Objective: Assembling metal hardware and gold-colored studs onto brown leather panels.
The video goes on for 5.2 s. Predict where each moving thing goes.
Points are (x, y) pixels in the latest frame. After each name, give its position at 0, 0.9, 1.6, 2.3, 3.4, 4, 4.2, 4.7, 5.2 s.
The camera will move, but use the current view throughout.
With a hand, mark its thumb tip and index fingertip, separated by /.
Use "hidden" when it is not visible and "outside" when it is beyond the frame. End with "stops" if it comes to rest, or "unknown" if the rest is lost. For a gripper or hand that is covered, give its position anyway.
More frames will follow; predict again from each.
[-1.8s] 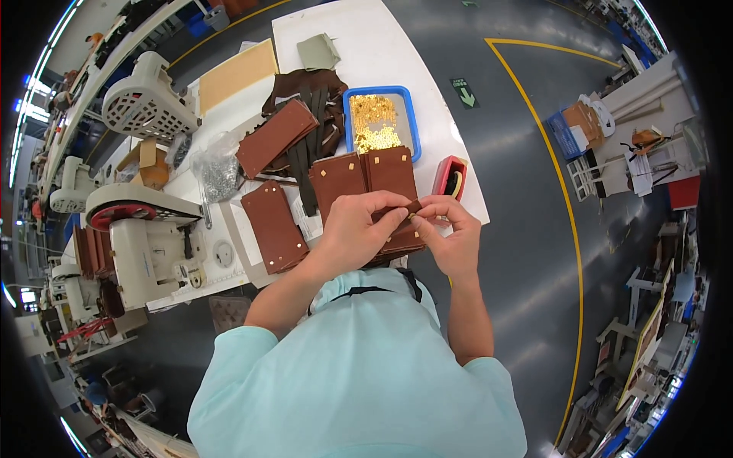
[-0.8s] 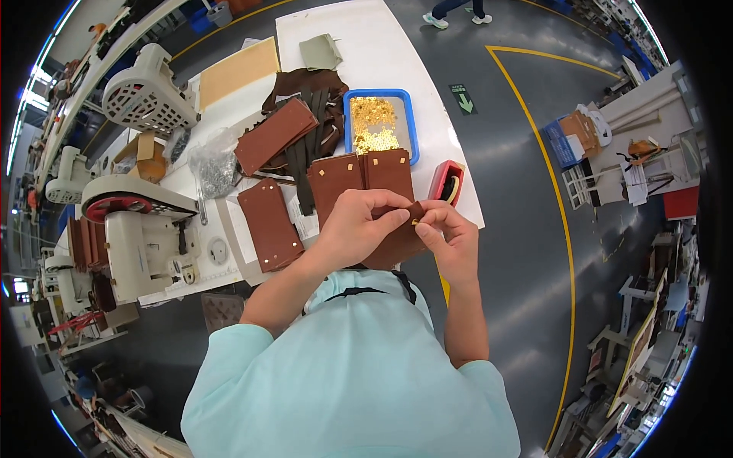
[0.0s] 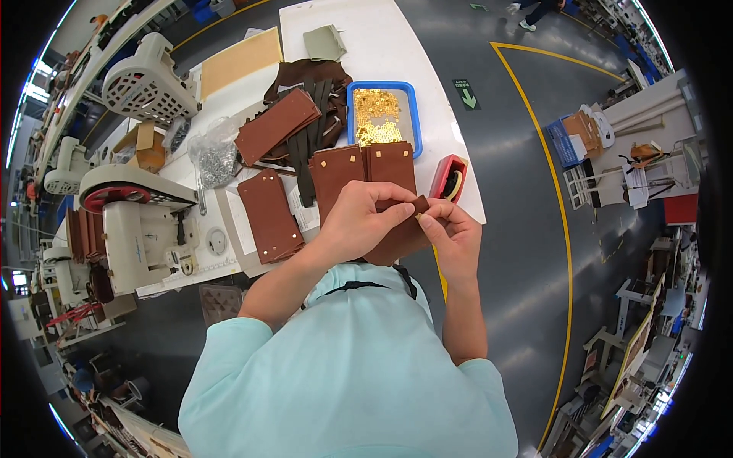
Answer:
brown leather panel with gold studs: (399, 237) (393, 229) (391, 204) (371, 200) (399, 193) (410, 198) (427, 205) (421, 209) (420, 209)
right hand: (422, 219)/(424, 215) (426, 206)/(420, 203) (426, 202)/(430, 200) (430, 198)/(428, 202) (432, 221)/(430, 225) (457, 220)/(453, 219) (427, 205)/(428, 204) (425, 200)/(425, 200) (424, 200)/(423, 197)

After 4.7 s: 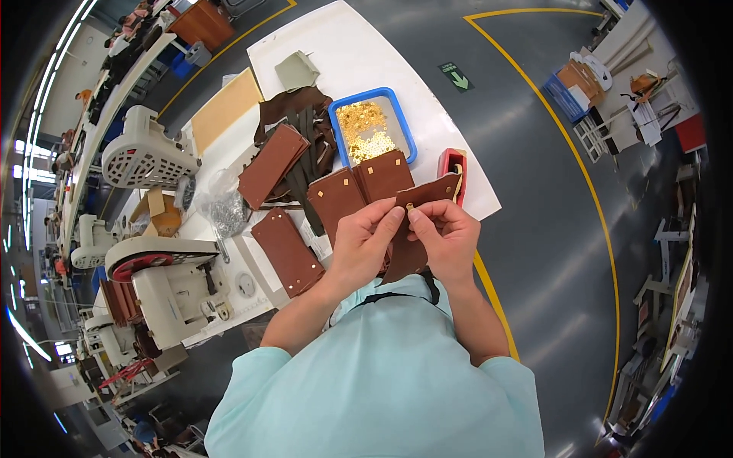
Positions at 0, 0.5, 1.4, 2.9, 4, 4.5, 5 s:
brown leather panel with gold studs: (412, 223) (412, 223) (383, 217) (388, 216) (391, 216) (405, 220) (406, 221)
small piece of yellowish tape: hidden hidden hidden hidden hidden (424, 224) (398, 219)
left hand: (396, 212)/(403, 205) (399, 211)/(405, 204) (352, 199)/(359, 202) (368, 214)/(365, 198) (368, 210)/(369, 199) (379, 213)/(385, 205) (387, 222)/(397, 214)
right hand: (414, 214)/(415, 213) (413, 213)/(412, 209) (478, 195)/(476, 199) (452, 216)/(450, 218) (456, 221)/(457, 222) (428, 227)/(425, 226) (402, 224)/(400, 224)

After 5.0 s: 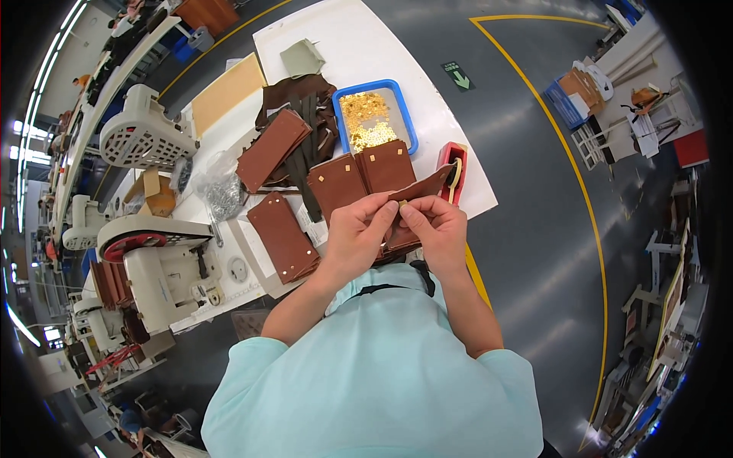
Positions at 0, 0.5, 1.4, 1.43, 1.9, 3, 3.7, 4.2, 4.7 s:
brown leather panel with gold studs: (410, 206) (409, 205) (390, 202) (389, 201) (355, 206) (349, 206) (374, 220) stops
small piece of yellowish tape: (402, 204) (401, 201) (364, 201) (363, 201) (342, 201) hidden hidden hidden hidden
left hand: (392, 205)/(400, 199) (390, 204)/(399, 193) (364, 191)/(368, 187) (364, 193)/(367, 189) (354, 199)/(337, 164) (337, 208)/(341, 192) (347, 218)/(356, 183) (359, 213)/(368, 180) (359, 214)/(364, 183)
right hand: (406, 208)/(403, 209) (406, 205)/(403, 206) outside/(562, 437) outside/(561, 441) outside/(578, 426) (505, 227)/(495, 225) (451, 202)/(450, 205) (448, 209)/(446, 213) (449, 208)/(449, 210)

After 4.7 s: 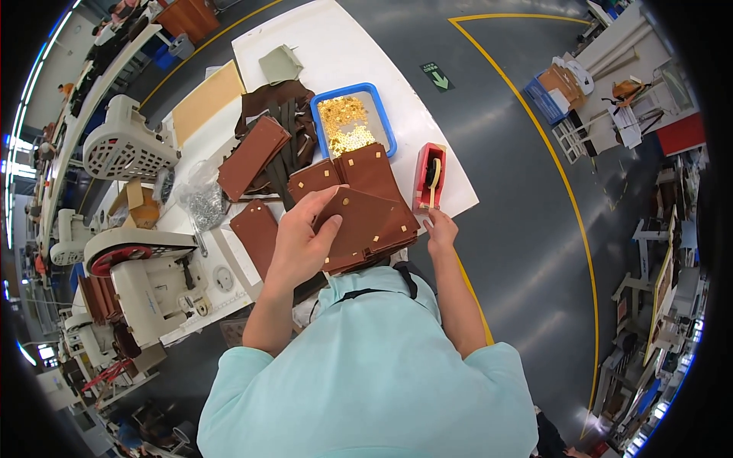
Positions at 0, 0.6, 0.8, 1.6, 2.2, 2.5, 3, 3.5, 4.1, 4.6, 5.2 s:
brown leather panel with gold studs: (359, 224) (362, 228) (371, 233) (371, 234) (374, 237) (362, 251) (361, 208) (373, 204) (380, 206) (380, 201) (370, 200)
small piece of yellowish tape: hidden (438, 205) (390, 221) (380, 217) (364, 211) hidden hidden hidden hidden hidden hidden
left hand: (338, 219)/(342, 188) (349, 209)/(356, 199) (365, 219)/(374, 208) (368, 221)/(379, 209) (357, 218)/(365, 216) (334, 223)/(341, 231) (337, 223)/(339, 216) (352, 221)/(355, 218) (368, 235)/(373, 240) (376, 239)/(377, 238) (379, 239)/(382, 233)
right hand: (430, 209)/(430, 210) (438, 210)/(435, 212) (394, 227)/(393, 229) (385, 218)/(387, 222) (394, 224)/(395, 213) (386, 242)/(382, 236) (383, 204)/(375, 196) (398, 202)/(391, 193) (402, 202)/(394, 192) (404, 196)/(396, 188) (401, 200)/(394, 196)

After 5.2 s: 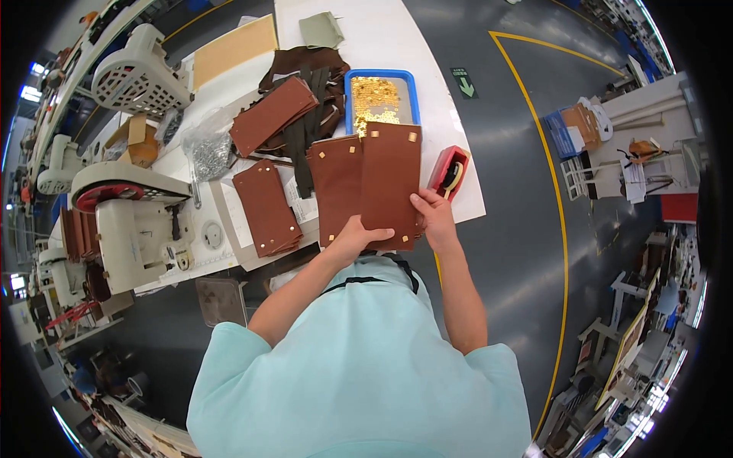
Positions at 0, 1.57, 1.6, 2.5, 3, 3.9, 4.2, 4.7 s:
brown leather panel with gold studs: (389, 187) (376, 209) (376, 209) (381, 209) (382, 208) (386, 202) (386, 217) (400, 188)
left hand: (392, 228)/(394, 222) (379, 241)/(380, 234) (379, 241)/(380, 234) (382, 237)/(389, 233) (383, 238)/(390, 233) (385, 246)/(391, 238) (386, 244)/(392, 236) (389, 249)/(389, 247)
right hand: (419, 195)/(412, 188) (439, 211)/(436, 212) (438, 212)/(435, 213) (413, 241)/(413, 242) (406, 247)/(406, 252) (412, 253)/(415, 255) (410, 253)/(408, 249) (410, 196)/(407, 184)

